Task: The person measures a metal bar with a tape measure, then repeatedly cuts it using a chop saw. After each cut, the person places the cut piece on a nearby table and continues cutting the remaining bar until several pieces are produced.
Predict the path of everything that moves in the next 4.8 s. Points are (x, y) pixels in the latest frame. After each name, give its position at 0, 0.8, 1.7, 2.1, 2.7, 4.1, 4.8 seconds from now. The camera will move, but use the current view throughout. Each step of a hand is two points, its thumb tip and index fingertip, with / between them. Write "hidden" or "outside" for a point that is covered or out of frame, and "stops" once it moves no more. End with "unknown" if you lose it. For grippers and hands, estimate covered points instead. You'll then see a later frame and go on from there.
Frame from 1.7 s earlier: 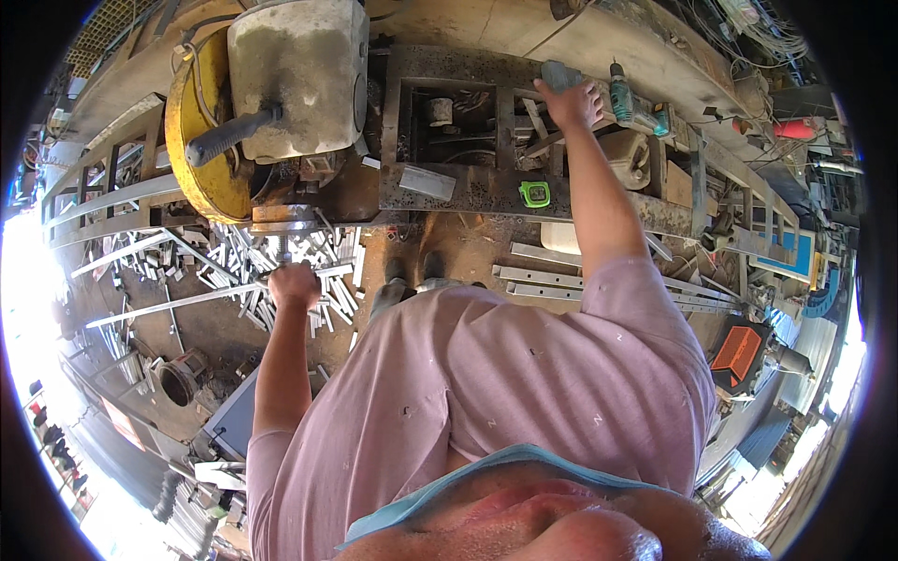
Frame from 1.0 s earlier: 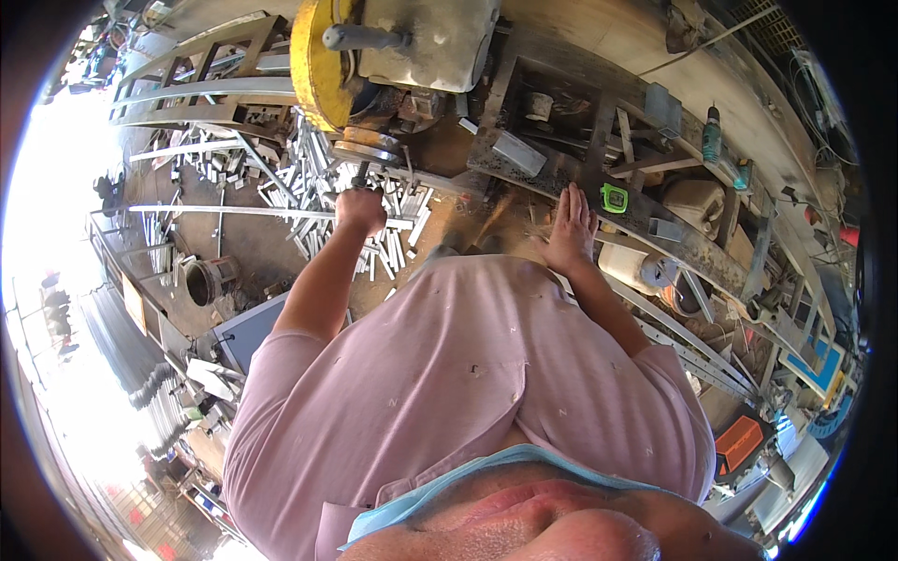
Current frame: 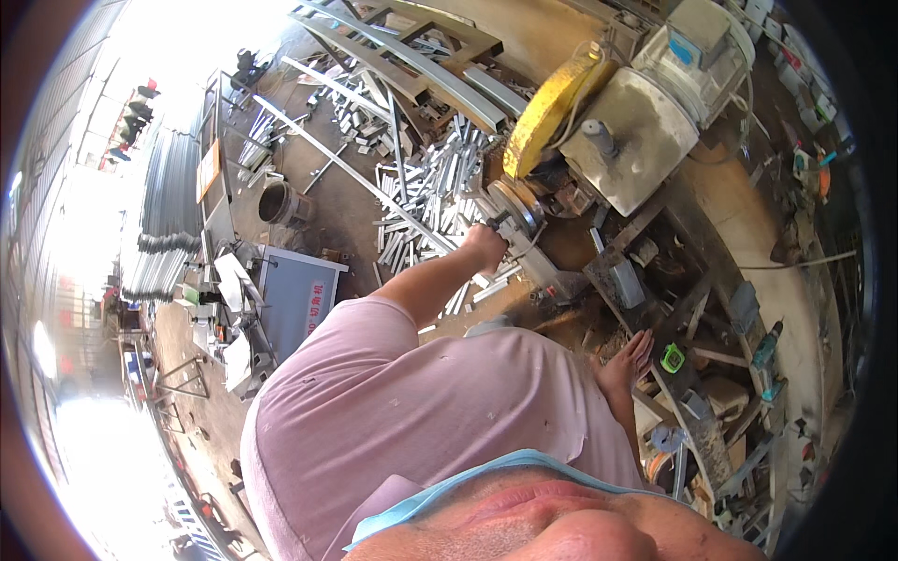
short metal tube piece: hidden hidden (599, 176) (591, 171) (629, 222) (625, 290) (631, 260)
long rectangular metal bar: (494, 87) (494, 87) (494, 87) (494, 87) (494, 87) (494, 87) (513, 99)
left hand: (484, 263)/(488, 258) (485, 264)/(493, 256) (502, 278)/(494, 264) (476, 219)/(480, 220) (458, 212)/(455, 216) (470, 156)/(464, 143) (489, 90)/(500, 88)

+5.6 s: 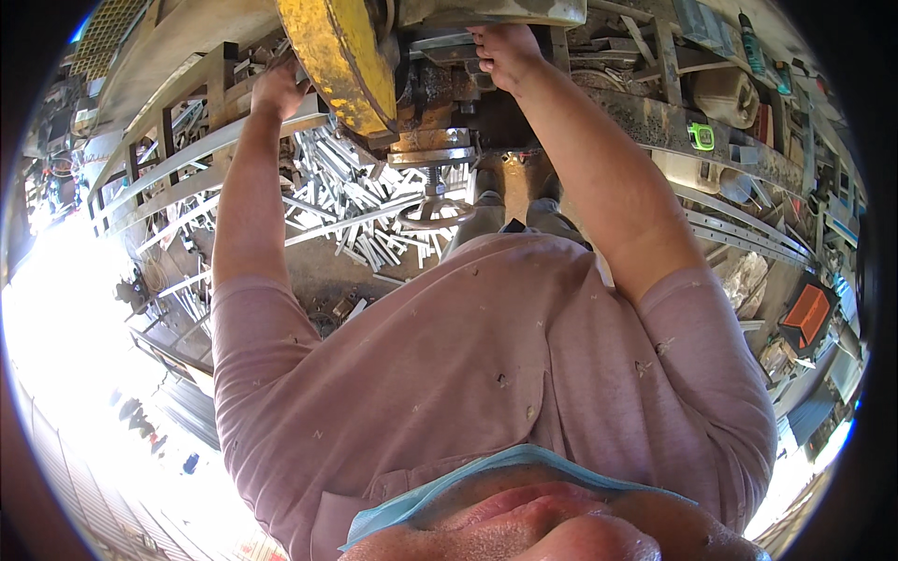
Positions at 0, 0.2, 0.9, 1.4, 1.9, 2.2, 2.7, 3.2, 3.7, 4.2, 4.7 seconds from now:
short metal tube piece: (446, 41) (444, 41) (442, 38) (440, 38) (440, 39) (437, 41) (434, 44) (429, 45) (432, 48) (605, 83) (624, 104)
long rectangular metal bar: (299, 73) (299, 71) (272, 69) (274, 68) (284, 73) (284, 91) stops
metal vise handwheel: (432, 213) (432, 213) (432, 213) (432, 213) (432, 213) (432, 213) (439, 211) (436, 206) (435, 208) (442, 204) (454, 199)
left hand: (308, 81)/(301, 55) (309, 81)/(302, 57) (305, 78)/(303, 64) (305, 80)/(301, 67) (294, 77)/(288, 61) (382, 188)/(375, 186) (482, 224)/(471, 204) (465, 217)/(453, 211) (466, 212)/(461, 213) (479, 204)/(474, 206) (495, 195)/(491, 195)
right hand: (471, 24)/(469, 26) (476, 23)/(469, 30) (469, 63)/(470, 62) (473, 73)/(470, 40) (477, 73)/(472, 41) (476, 77)/(469, 43) (471, 78)/(463, 45) (469, 81)/(458, 47) (454, 36)/(459, 40) (628, 92)/(631, 97) (662, 127)/(656, 135)

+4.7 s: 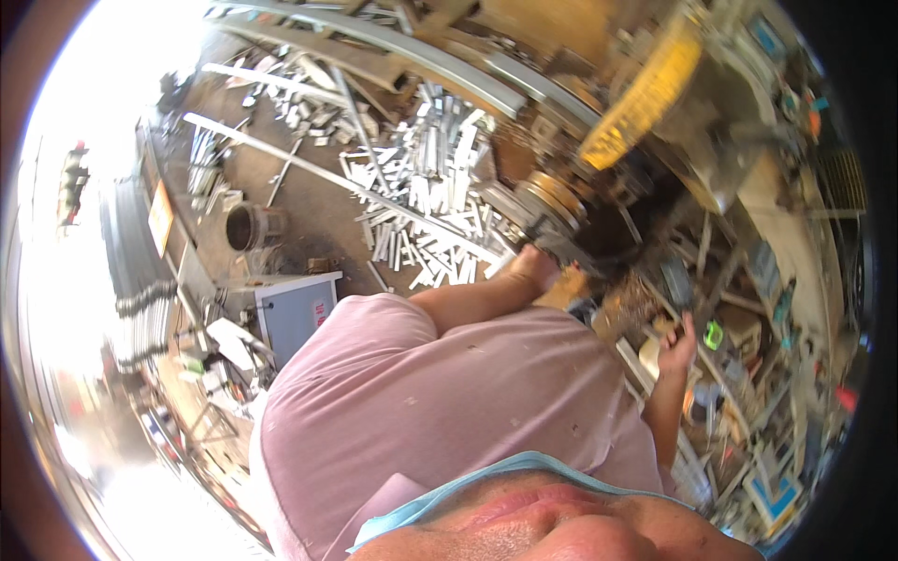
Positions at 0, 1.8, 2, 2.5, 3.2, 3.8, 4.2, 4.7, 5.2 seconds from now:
green tape measure: (713, 334) (713, 334) (713, 334) (713, 334) (739, 353) hidden hidden hidden (748, 386)
bunch of short metal tube pieces: (765, 266) (765, 266) (765, 266) (765, 266) (765, 266) (765, 266) (758, 255) (766, 260) (780, 337)
metal vise handwheel: (525, 252) (518, 241) (516, 241) (512, 239) (506, 234) stops
left hand: (546, 275)/(543, 273) (531, 251)/(527, 247) (521, 254)/(516, 251) (513, 257)/(508, 252) (510, 248)/(502, 244) (511, 250)/(500, 247) (506, 259)/(500, 256) (507, 260)/(501, 258) (508, 254)/(500, 250)
right hand: (690, 313)/(682, 317) (638, 365)/(638, 371) (625, 382)/(624, 388) (649, 362)/(647, 369) (726, 338)/(744, 342) (752, 334)/(770, 348) (747, 241)/(777, 261) (756, 254)/(776, 266) (772, 346)/(780, 301)

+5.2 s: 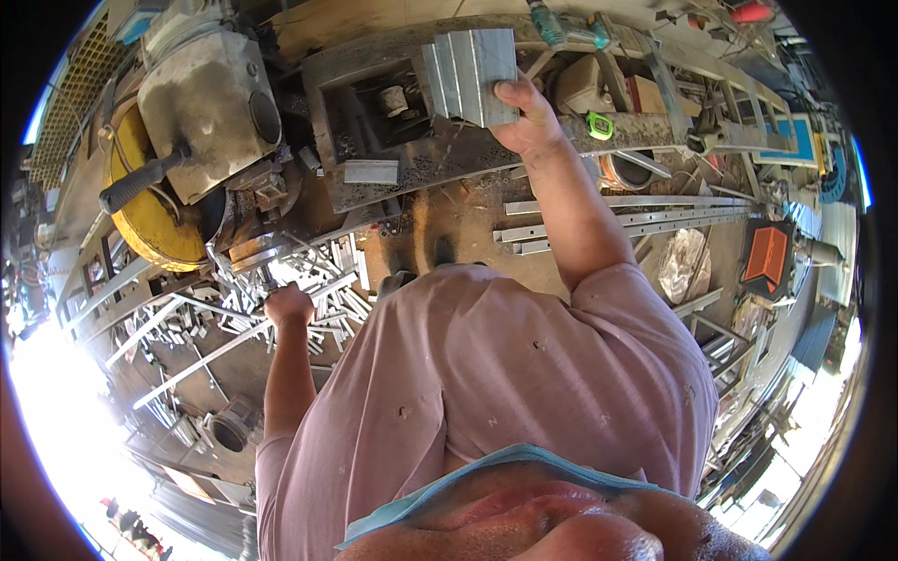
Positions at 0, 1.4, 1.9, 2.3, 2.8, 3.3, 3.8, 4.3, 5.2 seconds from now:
bunch of short metal tube pieces: (470, 77) (476, 189) (516, 182) (518, 186) (492, 167) (455, 136) (464, 145) stops
metal vise handwheel: (283, 296) (296, 320) (296, 320) (284, 291) (273, 293) stops
left hand: (299, 298)/(295, 300) (468, 210)/(421, 191) (351, 200)/(344, 214) (312, 272)/(303, 274) (299, 293)/(287, 292) stops
right hand: (498, 89)/(465, 43) (478, 230)/(487, 119) (573, 169)/(507, 137) (591, 167)/(480, 129) (551, 144)/(479, 128) (435, 155)/(486, 103) (479, 179)/(527, 134) (492, 196)/(522, 147) (493, 203)/(521, 151)

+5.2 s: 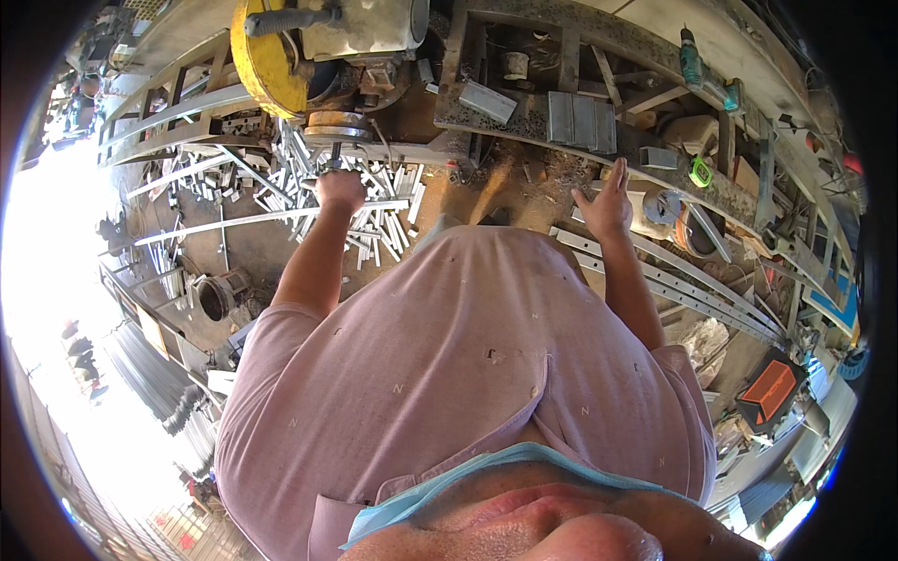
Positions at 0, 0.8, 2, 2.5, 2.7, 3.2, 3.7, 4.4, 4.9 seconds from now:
short metal tube piece: hidden hidden hidden hidden hidden (374, 45) (393, 45) (400, 49) (575, 69)
left hand: (362, 188)/(350, 187) (361, 187)/(349, 187) (361, 189)/(353, 188) (358, 187)/(347, 184) (357, 187)/(347, 185) (369, 191)/(363, 192) (328, 171)/(332, 177) (328, 176)/(332, 178) (314, 177)/(319, 179)
right hand: (578, 191)/(623, 159) (577, 190)/(622, 158) (572, 190)/(620, 160) (569, 189)/(615, 159) (569, 191)/(616, 160) (605, 166)/(611, 172) (420, 46)/(428, 47) (406, 43)/(424, 36) (594, 90)/(594, 91)

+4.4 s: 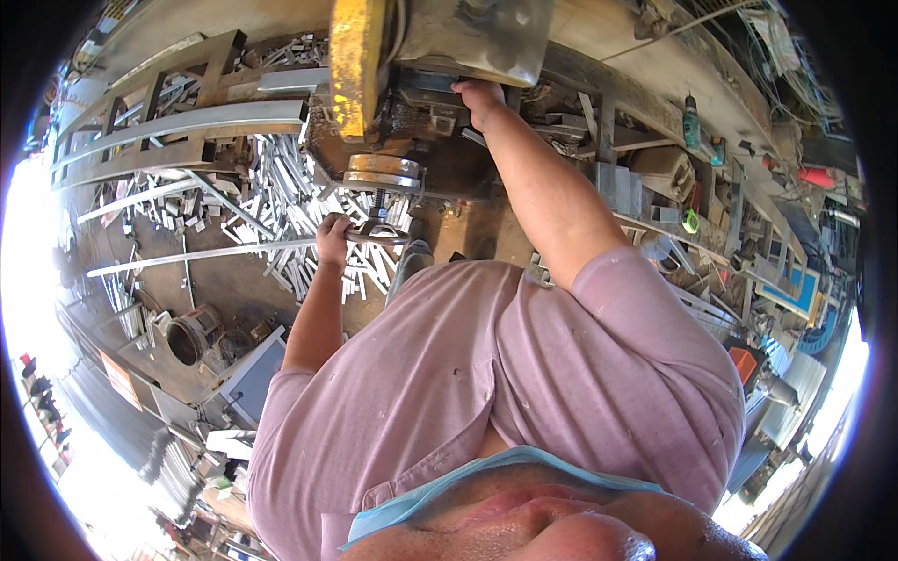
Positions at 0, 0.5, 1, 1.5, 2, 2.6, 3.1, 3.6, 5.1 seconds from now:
short metal tube piece: (428, 83) (611, 135) (631, 192) (620, 191) (561, 212) (555, 217) (559, 227) (565, 225) (545, 167)
metal vise handwheel: (370, 233) (353, 233) (334, 227) (376, 231) stops
left hand: (344, 217)/(349, 219) (328, 218)/(332, 219) (306, 215)/(313, 219) (463, 236)/(458, 222) (568, 239)/(566, 186) (552, 241)/(562, 197) (560, 222)/(547, 186) (561, 220)/(547, 213) (270, 151)/(261, 151)
right hand: (448, 81)/(462, 74) (627, 158)/(626, 158) (634, 209)/(631, 213) (643, 223)/(639, 224) (605, 257)/(621, 224) (602, 243)/(606, 218) (598, 246)/(600, 223) (601, 245)/(603, 224) (559, 179)/(561, 188)

